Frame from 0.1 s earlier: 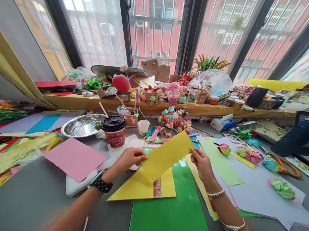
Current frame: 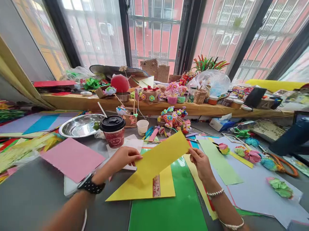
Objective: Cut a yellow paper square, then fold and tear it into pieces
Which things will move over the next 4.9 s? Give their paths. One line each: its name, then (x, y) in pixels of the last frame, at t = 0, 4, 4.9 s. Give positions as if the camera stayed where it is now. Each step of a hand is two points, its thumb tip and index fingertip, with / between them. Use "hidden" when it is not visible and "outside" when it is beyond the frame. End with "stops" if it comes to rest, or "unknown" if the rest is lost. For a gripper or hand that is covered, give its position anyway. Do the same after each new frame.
yellow paper strip: (162, 156) (45, 125) (45, 125)
left hand: (144, 157)/(141, 162) (106, 126)/(106, 123) (172, 147)/(171, 153)
right hand: (188, 149)/(186, 146) (181, 144)/(180, 139) (175, 150)/(171, 148)

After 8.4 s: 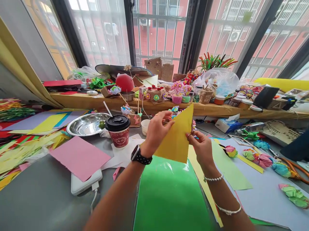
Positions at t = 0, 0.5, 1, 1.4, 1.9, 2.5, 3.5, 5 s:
folded yellow paper triangle: (176, 139) (182, 108) (182, 94) (155, 91) (170, 95) (174, 102) (172, 104) (174, 107)
small metal scissors: (193, 132) (195, 128) (198, 123) (200, 118) (206, 128) (213, 131) (212, 129) (217, 126)
left hand: (174, 121)/(173, 115) (181, 125)/(183, 129) (187, 119)/(184, 112) (178, 112)/(174, 104) (185, 116)/(179, 111) (194, 120)/(185, 113) (192, 121)/(181, 112) (194, 122)/(186, 115)
right hand: (186, 134)/(188, 134) (202, 117)/(201, 118) (204, 113)/(202, 114) (197, 125)/(179, 131) (207, 140)/(188, 147) (212, 142)/(199, 152) (211, 139)/(201, 151) (216, 134)/(201, 147)

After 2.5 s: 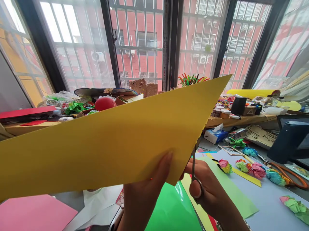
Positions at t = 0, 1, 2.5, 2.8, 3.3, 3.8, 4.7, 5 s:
folded yellow paper triangle: (135, 141) (135, 144) (137, 148) (137, 147) (137, 147) (139, 147) (141, 146) (141, 148)
small metal scissors: (194, 164) (194, 160) (197, 156) (197, 155) (199, 156) (202, 155) (207, 159) (207, 159)
left hand: (170, 153)/(160, 144) (170, 154)/(156, 142) (172, 155)/(162, 146) (172, 156)/(162, 146) (174, 156)/(165, 150) (174, 157)/(164, 148) (176, 157)/(165, 150) (175, 159)/(164, 153)
right hand: (192, 188)/(185, 196) (191, 182)/(186, 192) (196, 173)/(186, 187) (195, 170)/(185, 185) (197, 172)/(185, 185) (199, 172)/(189, 185) (207, 178)/(195, 184) (209, 180)/(196, 186)

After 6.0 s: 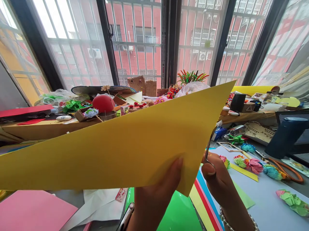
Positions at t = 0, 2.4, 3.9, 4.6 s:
folded yellow paper triangle: (142, 146) hidden (153, 151) (154, 150)
small metal scissors: (208, 150) (218, 147) (224, 148) (225, 146)
right hand: (208, 167)/(193, 180) (217, 162)/(201, 178) (223, 162)/(202, 178) (221, 160)/(200, 172)

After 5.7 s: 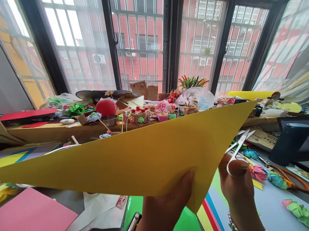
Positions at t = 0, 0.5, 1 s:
folded yellow paper triangle: (159, 157) (184, 140) (158, 200)
small metal scissors: (239, 148) (252, 160) (202, 178)
left hand: (190, 171)/(182, 161) (193, 175)/(191, 167) (157, 171)/(155, 147)
right hand: (229, 156)/(208, 159) (215, 147)/(218, 151) (177, 182)/(183, 189)

